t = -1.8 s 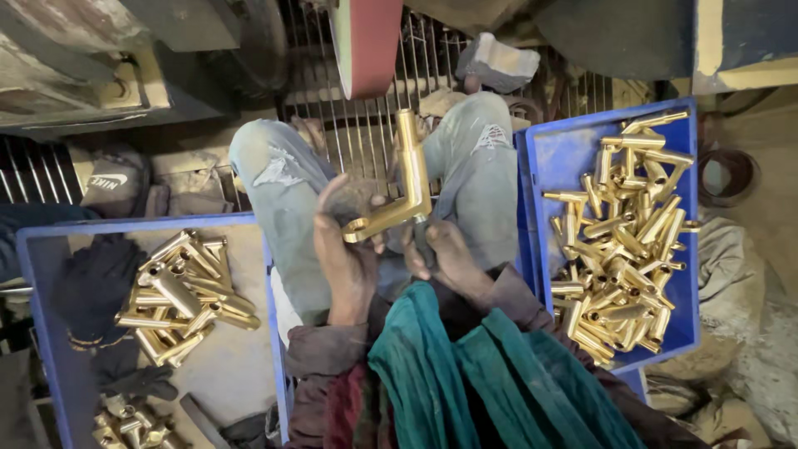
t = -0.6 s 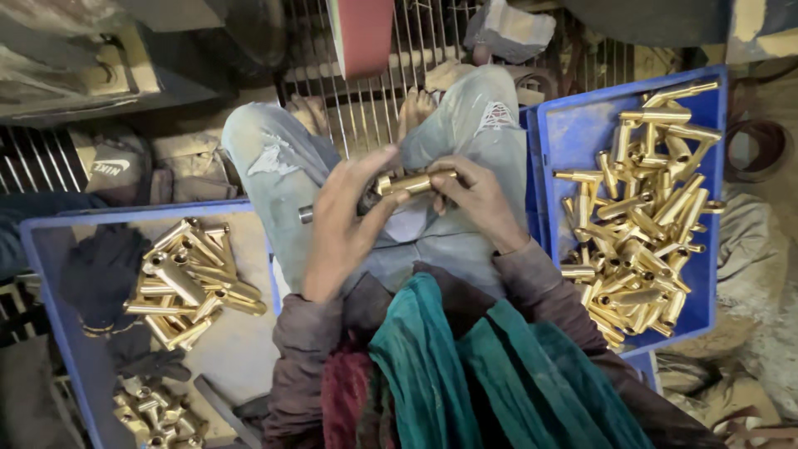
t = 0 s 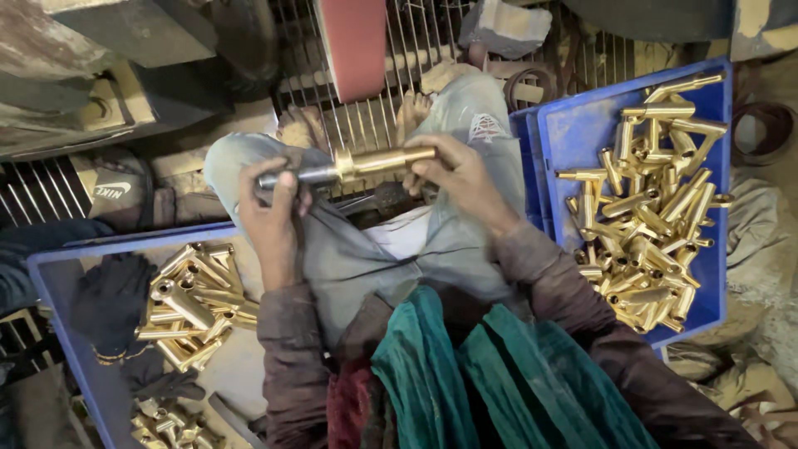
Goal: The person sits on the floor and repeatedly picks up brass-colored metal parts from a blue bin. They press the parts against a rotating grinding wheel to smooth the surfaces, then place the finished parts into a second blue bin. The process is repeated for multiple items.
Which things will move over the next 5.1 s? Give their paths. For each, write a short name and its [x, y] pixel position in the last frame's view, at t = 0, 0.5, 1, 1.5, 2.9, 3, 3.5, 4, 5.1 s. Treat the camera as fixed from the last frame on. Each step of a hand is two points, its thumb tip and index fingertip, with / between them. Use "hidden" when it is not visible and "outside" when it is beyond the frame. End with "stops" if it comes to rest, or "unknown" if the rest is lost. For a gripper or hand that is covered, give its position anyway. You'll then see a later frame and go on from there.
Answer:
L-shaped brass part: [378, 161] [368, 115] [375, 101] [366, 98] [353, 202] [352, 202] [371, 198] [371, 199] [455, 140]
dark steel holding rod: [297, 177] [298, 126] [306, 110] [307, 108] [266, 183] [267, 183] [279, 197] [290, 206] [424, 211]
small gray worn pad: [289, 160] [288, 112] hidden hidden [275, 163] [276, 163] [266, 174] [276, 184] hidden
left hand: [289, 176]/[279, 163] [295, 132]/[279, 116] [302, 108]/[289, 101] [301, 99]/[293, 100] [259, 182]/[253, 152] [260, 182]/[254, 152] [261, 202]/[244, 167] [268, 203]/[261, 181] [430, 234]/[409, 204]
right hand: [419, 166]/[408, 149] [403, 119]/[399, 102] [403, 100]/[402, 87] [405, 88]/[401, 87] [402, 225]/[410, 202] [401, 225]/[409, 202] [412, 209]/[417, 186] [420, 200]/[418, 184] [439, 195]/[423, 191]

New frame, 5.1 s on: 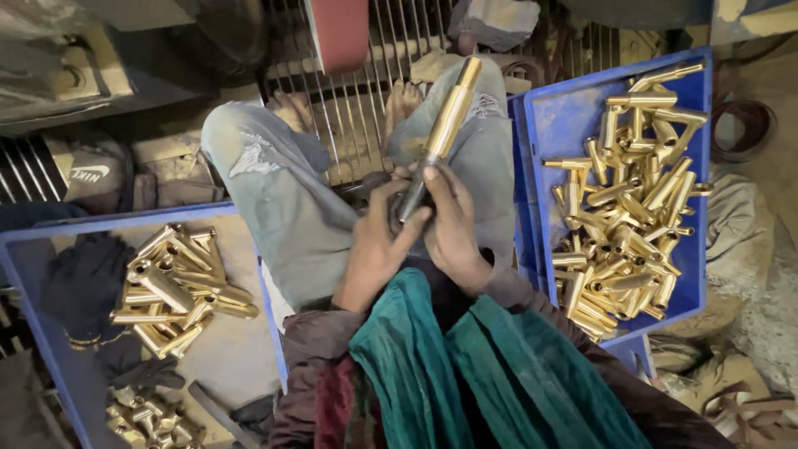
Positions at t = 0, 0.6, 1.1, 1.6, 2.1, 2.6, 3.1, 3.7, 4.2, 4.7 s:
L-shaped brass part: [450, 117] [359, 193] [334, 116] [332, 92] [333, 94] [334, 100] [332, 97] [332, 96] [347, 94] [351, 93]
dark steel holding rod: [416, 191] [420, 216] [404, 107] [394, 81] [405, 77] [398, 89] [398, 88] [399, 77] [410, 88] [413, 80]
small gray worn pad: hidden [325, 149] [283, 124] [296, 90] hidden hidden hidden hidden hidden hidden
left hand: [422, 213]/[401, 184] [305, 138]/[314, 136] [255, 104]/[293, 114] [272, 75]/[296, 89] [272, 76]/[295, 89] [263, 78]/[294, 97] [257, 84]/[292, 95] [272, 74]/[296, 86] [269, 74]/[305, 87] [288, 74]/[315, 97]
right hand: [433, 174]/[416, 171] [408, 218]/[401, 210] [399, 120]/[394, 97] [391, 92]/[392, 67] [395, 83]/[391, 78] [396, 87]/[394, 88] [393, 101]/[393, 76] [392, 75]/[390, 80] [408, 102]/[410, 78] [407, 86]/[408, 69]

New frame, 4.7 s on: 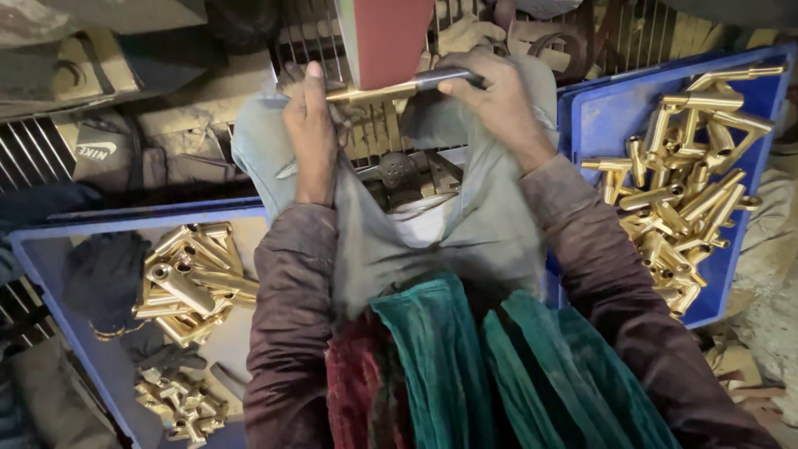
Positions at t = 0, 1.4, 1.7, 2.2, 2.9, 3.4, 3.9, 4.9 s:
L-shaped brass part: [378, 91] [401, 97] [379, 92] [371, 169] [383, 185] [406, 189] [379, 123] [352, 95]
dark steel holding rod: [448, 79] [452, 77] [444, 84] [459, 210] [462, 231] [469, 201] [447, 116] [432, 84]
small gray worn pad: hidden hidden hidden [303, 128] [322, 148] [335, 165] [318, 116] hidden
left hand: [310, 69]/[338, 93] [313, 62]/[349, 89] [301, 61]/[336, 96] [254, 105]/[320, 127] [293, 117]/[341, 145] [323, 146]/[332, 168] [288, 101]/[334, 114] [307, 65]/[341, 90]
right hand: [441, 85]/[443, 65] [453, 77]/[449, 67] [451, 65]/[452, 94] [442, 228]/[457, 187] [475, 217]/[440, 216] [461, 208]/[461, 180] [441, 130]/[443, 101] [439, 81]/[440, 78]

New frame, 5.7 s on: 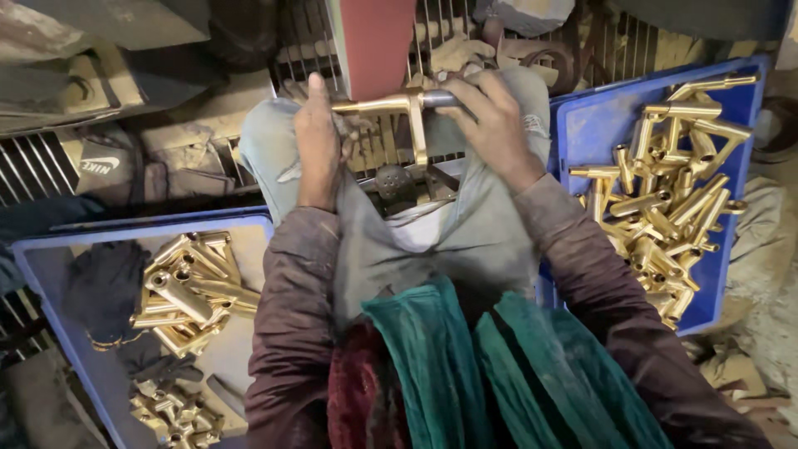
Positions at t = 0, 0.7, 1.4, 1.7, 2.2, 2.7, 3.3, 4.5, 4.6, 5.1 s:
L-shaped brass part: [389, 106] [382, 137] [406, 140] [405, 109] [404, 111] [418, 101] [476, 181] [415, 231] [412, 235] [387, 215]
dark steel holding rod: [445, 99] [453, 145] [453, 198] [430, 142] [422, 113] [443, 145] [476, 262] [467, 279] [475, 277] [457, 217]
small gray worn pad: hidden hidden [375, 178] [383, 154] hidden hidden [424, 212] [345, 168] hidden hidden
left hand: [312, 78]/[343, 112] [312, 100]/[340, 123] [382, 174]/[382, 159] [407, 160]/[401, 141] [393, 123]/[398, 113] [405, 132]/[409, 118] [456, 229]/[458, 205] [343, 169]/[359, 162] [368, 174]/[371, 178] [320, 166]/[331, 195]
right hand: [440, 112]/[446, 87] [464, 124]/[454, 153] [436, 172]/[424, 173] [414, 151]/[415, 130] [403, 128]/[401, 111] [413, 137]/[418, 114] [450, 203]/[452, 185] [428, 236]/[417, 219] [431, 246]/[418, 231] [473, 195]/[449, 198]

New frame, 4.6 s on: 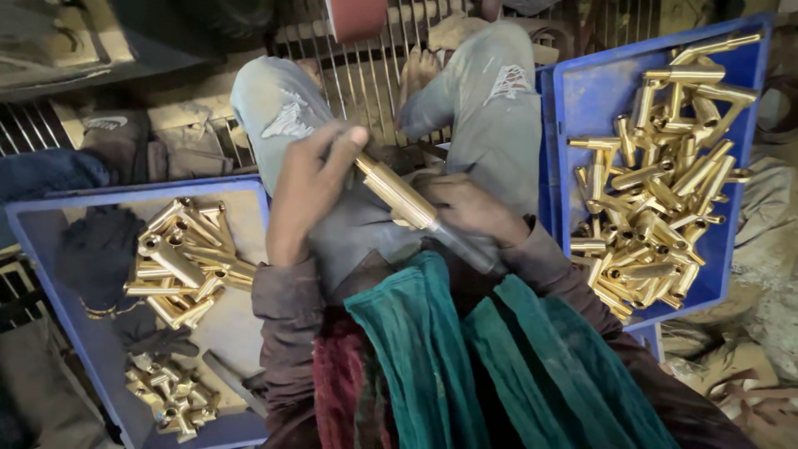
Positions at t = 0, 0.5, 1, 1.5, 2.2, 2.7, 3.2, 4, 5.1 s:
L-shaped brass part: [395, 192] [371, 172] [372, 169] [358, 167] [359, 156] [184, 189] [158, 254] [152, 299] [152, 299]
dark steel holding rod: [464, 248] [445, 185] [439, 187] [431, 194] [419, 214] [413, 193] [390, 187] hidden [582, 159]
left hand: [352, 131]/[357, 140] [303, 124]/[316, 158] [302, 121]/[308, 153] [271, 117]/[295, 142] [353, 208]/[343, 172] [222, 212]/[213, 210] [191, 276]/[178, 285] [324, 109]/[314, 94] [369, 100]/[353, 96]
right hand: [419, 217]/[406, 201] [461, 161]/[438, 167] [419, 193]/[420, 176] [422, 202]/[419, 186] [413, 202]/[407, 219] [408, 205]/[413, 194] [389, 198]/[395, 185] [552, 79]/[568, 68] [575, 153]/[580, 143]

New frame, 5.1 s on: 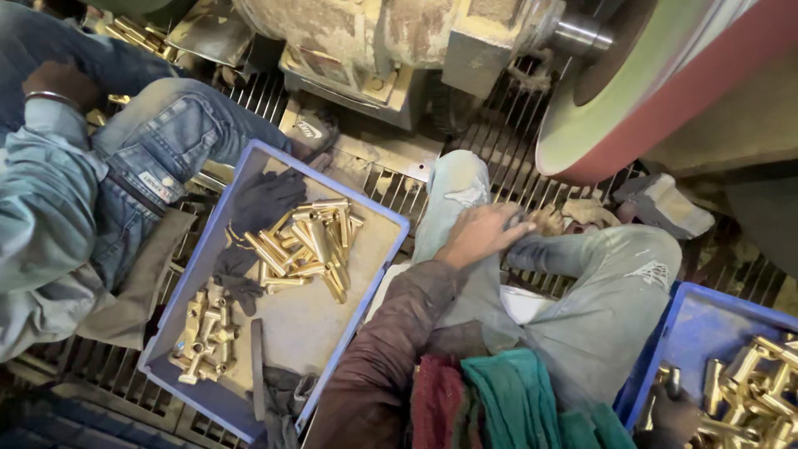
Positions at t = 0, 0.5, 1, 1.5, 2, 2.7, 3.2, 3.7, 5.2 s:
dark steel holding rod: [667, 384] [660, 395] hidden hidden hidden [539, 316] [527, 324] [537, 312] [586, 222]
L-shaped brass part: hidden hidden hidden [659, 343] [519, 261] [533, 267] [530, 275] [543, 274] [548, 198]
small gray worn pad: [514, 220] [513, 221] [519, 225] [587, 267] [554, 238] [510, 199] [513, 205] [533, 213] [503, 181]
left hand: [533, 227]/[519, 218] [530, 225]/[515, 218] [528, 210]/[529, 211] [600, 259]/[606, 250] [486, 200]/[497, 208] [493, 191]/[516, 193] [501, 198]/[527, 192] [531, 222]/[530, 196] [501, 166]/[507, 183]
right hand: [663, 375]/[670, 370] [655, 370]/[655, 366] [650, 362]/[644, 360] [661, 309]/[646, 307] [581, 286]/[589, 278] [529, 306]/[530, 296] [532, 308]/[511, 320] [511, 302]/[526, 304] [576, 227]/[590, 212]

